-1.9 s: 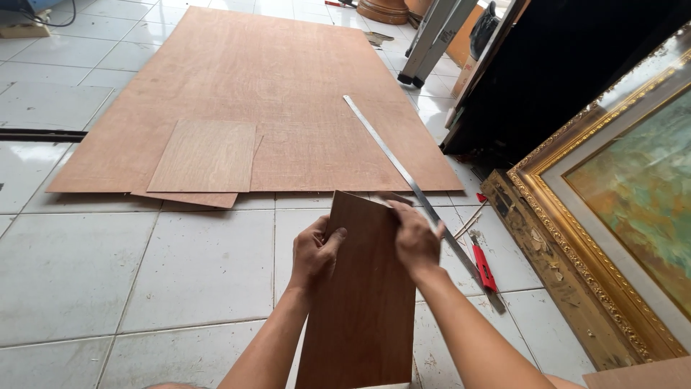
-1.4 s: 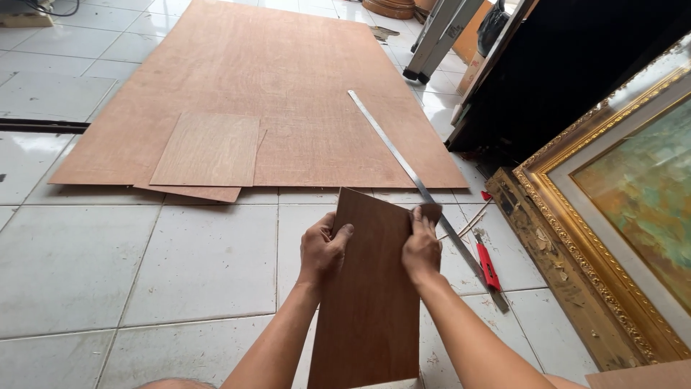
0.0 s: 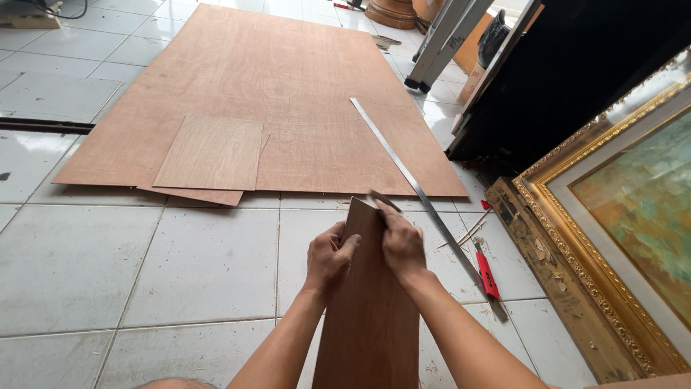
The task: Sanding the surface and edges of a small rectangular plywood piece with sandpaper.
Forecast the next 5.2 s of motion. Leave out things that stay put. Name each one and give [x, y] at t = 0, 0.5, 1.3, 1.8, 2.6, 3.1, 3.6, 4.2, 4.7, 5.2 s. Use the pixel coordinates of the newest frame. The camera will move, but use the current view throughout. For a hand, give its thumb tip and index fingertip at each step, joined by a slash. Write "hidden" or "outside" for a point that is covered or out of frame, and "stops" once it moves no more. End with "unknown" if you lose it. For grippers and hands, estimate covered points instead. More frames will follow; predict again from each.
small rectangular plywood piece: [370, 300] [369, 301] [367, 302] [366, 301] [367, 300] [367, 299] [370, 302] [364, 305] [360, 307] [381, 288]
folded brown sandpaper: [384, 202] [380, 196] [377, 197] [413, 218] [413, 218] [357, 190] [334, 203] [334, 205] [346, 204] [434, 206]
left hand: [357, 238]/[361, 231] [357, 239]/[361, 231] [352, 236]/[359, 230] [355, 238]/[359, 229] [356, 237]/[360, 227] [357, 236]/[362, 228] [356, 243]/[358, 229] [353, 240]/[356, 229] [353, 238]/[356, 228] [344, 232]/[343, 226]
right hand: [386, 222]/[367, 197] [389, 226]/[372, 196] [366, 237]/[356, 202] [403, 237]/[399, 210] [402, 243]/[398, 213] [373, 218]/[359, 193] [356, 205]/[332, 191] [358, 206]/[338, 194] [369, 213]/[349, 197] [426, 216]/[423, 202]

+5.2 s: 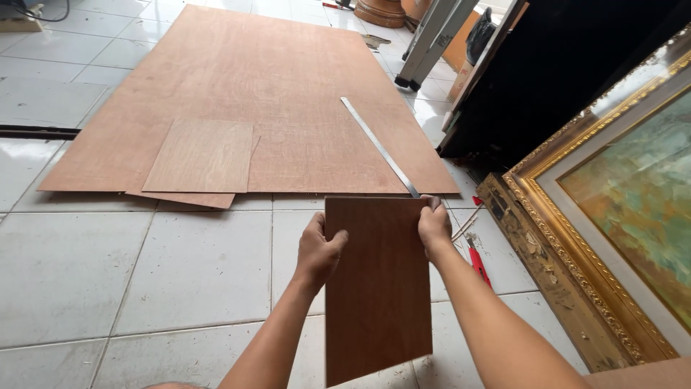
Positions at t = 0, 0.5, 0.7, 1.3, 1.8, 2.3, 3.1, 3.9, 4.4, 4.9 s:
small rectangular plywood piece: [378, 283] [377, 268] [369, 276] [371, 270] [373, 279] stops
folded brown sandpaper: [431, 202] [326, 209] [368, 204] [401, 208] [364, 202] [357, 202] [359, 204] [386, 216] [350, 197] [361, 198]
left hand: [342, 227]/[341, 221] [354, 240]/[335, 225] [338, 239]/[317, 220] [341, 234]/[341, 221] [354, 236]/[342, 232] [349, 235]/[342, 235] [346, 235]/[341, 237] [353, 234]/[343, 236] [347, 234]/[340, 233] [348, 237]/[339, 241]
right hand: [423, 212]/[420, 199] [336, 207]/[323, 191] [357, 227]/[343, 205] [386, 232]/[383, 202] [376, 232]/[362, 208] [358, 232]/[348, 201] [364, 239]/[349, 209] [390, 247]/[376, 220] [351, 237]/[337, 202] [366, 221]/[351, 197]

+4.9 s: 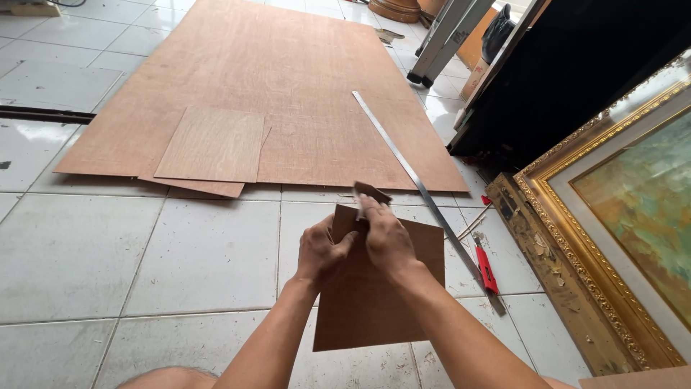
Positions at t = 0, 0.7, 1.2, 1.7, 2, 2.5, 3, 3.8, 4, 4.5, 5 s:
small rectangular plywood piece: [383, 279] [379, 278] [376, 283] [380, 284] [381, 282] [383, 281] [378, 283] [368, 292] [368, 292] [361, 296] [379, 285]
folded brown sandpaper: [369, 197] [417, 214] [429, 224] [420, 234] [319, 199] [364, 198] [411, 218] [422, 223] [419, 220] [401, 239] [356, 216]
left hand: [355, 235]/[346, 239] [357, 232]/[350, 233] [358, 234]/[351, 234] [358, 233]/[351, 236] [347, 233]/[342, 240] [342, 239]/[347, 235] [355, 236]/[347, 239] [374, 236]/[371, 231] [375, 242]/[374, 236] [306, 240]/[304, 244] [344, 254]/[339, 247]
right hand: [374, 220]/[359, 195] [410, 228]/[402, 209] [426, 244]/[418, 223] [426, 241]/[409, 223] [342, 217]/[312, 197] [363, 235]/[347, 206] [401, 231]/[391, 212] [444, 238]/[423, 215] [439, 231]/[420, 210] [398, 244]/[395, 251] [351, 240]/[350, 217]

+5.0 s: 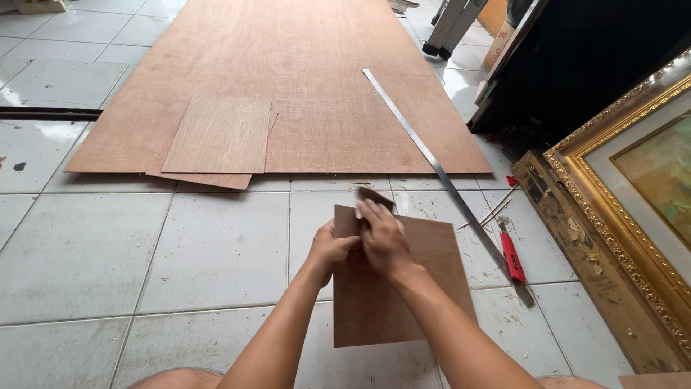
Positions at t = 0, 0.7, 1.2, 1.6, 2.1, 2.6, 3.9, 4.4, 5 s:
small rectangular plywood piece: [397, 276] [400, 267] [382, 252] [381, 286] [390, 292] [385, 285] [392, 292] stops
folded brown sandpaper: [373, 203] [483, 213] [430, 168] [381, 183] [412, 192] [383, 192] [397, 192] [381, 187] [390, 188]
left hand: [360, 244]/[355, 237] [369, 233]/[366, 221] [377, 217]/[333, 187] [371, 224]/[368, 222] [372, 229]/[369, 223] [359, 226]/[359, 221] [367, 231]/[366, 230] [363, 234]/[366, 231] [368, 230]/[366, 229]
right hand: [368, 228]/[366, 204] [466, 229]/[457, 208] [430, 177]/[438, 161] [386, 219]/[369, 185] [407, 222]/[397, 189] [375, 230]/[358, 199] [387, 222]/[368, 189] [376, 228]/[354, 194] [386, 222]/[371, 186]

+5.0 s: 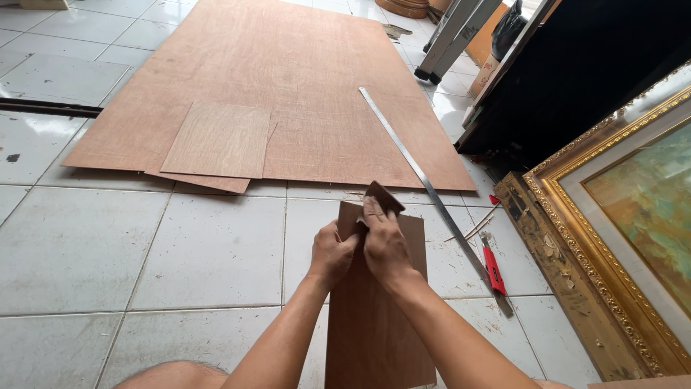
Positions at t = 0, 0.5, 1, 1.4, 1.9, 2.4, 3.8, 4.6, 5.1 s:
folded brown sandpaper: [381, 200] [370, 194] [360, 193] [393, 198] [422, 212] [400, 199] [360, 190] [402, 204] [351, 189]
right hand: [376, 232]/[363, 197] [369, 227]/[355, 192] [370, 221]/[349, 194] [396, 227]/[372, 198] [423, 229]/[411, 209] [400, 233]/[379, 204] [373, 231]/[353, 193] [393, 236]/[381, 200] [358, 232]/[333, 200]

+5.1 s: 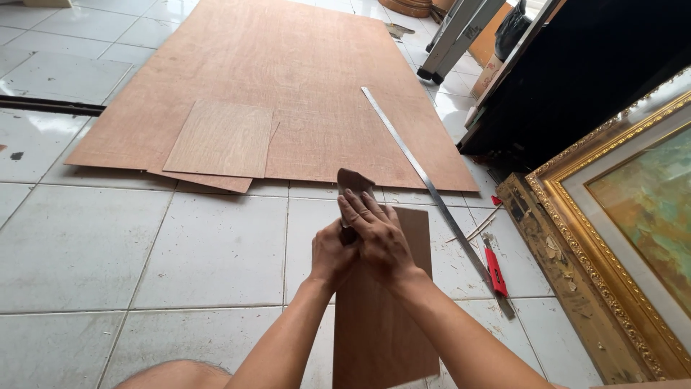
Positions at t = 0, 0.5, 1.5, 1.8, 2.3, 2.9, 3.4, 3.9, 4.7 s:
small rectangular plywood piece: [387, 292] [384, 291] [405, 279] [390, 262] [398, 275] [393, 267] [389, 264] [389, 266] [392, 272]
folded brown sandpaper: [354, 188] [372, 189] [401, 185] [362, 209] [378, 183] [346, 194] [334, 187] [367, 195] [338, 192]
left hand: [361, 235]/[352, 240] [359, 236]/[351, 240] [361, 268]/[348, 239] [349, 258]/[358, 238] [352, 263]/[360, 249] [358, 260]/[356, 251] [352, 254]/[357, 244] stops
right hand: [361, 231]/[336, 199] [372, 232]/[348, 196] [421, 200]/[412, 176] [365, 243]/[353, 213] [384, 221]/[367, 189] [363, 218]/[351, 204] [355, 222]/[337, 192] [384, 232]/[366, 200] [352, 231]/[335, 197]

